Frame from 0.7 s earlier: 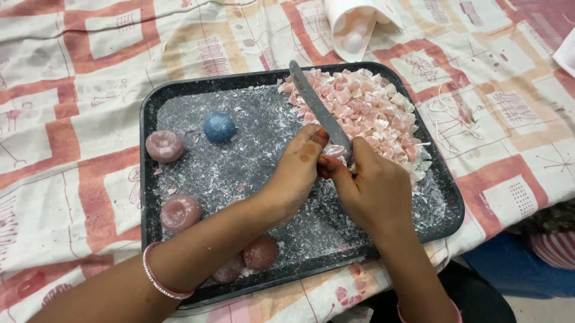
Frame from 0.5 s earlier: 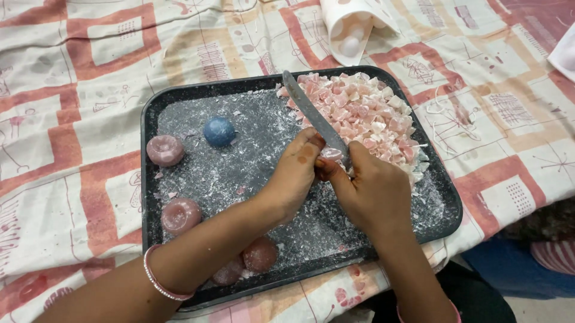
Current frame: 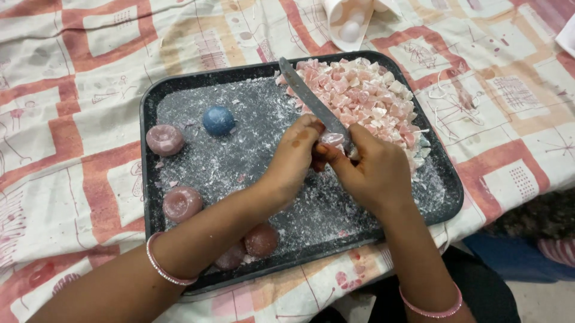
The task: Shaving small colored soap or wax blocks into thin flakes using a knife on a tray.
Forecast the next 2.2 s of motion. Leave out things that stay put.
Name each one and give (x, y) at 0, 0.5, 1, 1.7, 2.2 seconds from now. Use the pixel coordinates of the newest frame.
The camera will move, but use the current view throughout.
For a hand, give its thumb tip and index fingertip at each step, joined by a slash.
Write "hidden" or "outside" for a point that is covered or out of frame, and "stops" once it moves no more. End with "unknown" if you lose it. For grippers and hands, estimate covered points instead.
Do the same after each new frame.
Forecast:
right hand: (321, 146)/(349, 151) (323, 146)/(328, 150) (322, 144)/(329, 146) stops

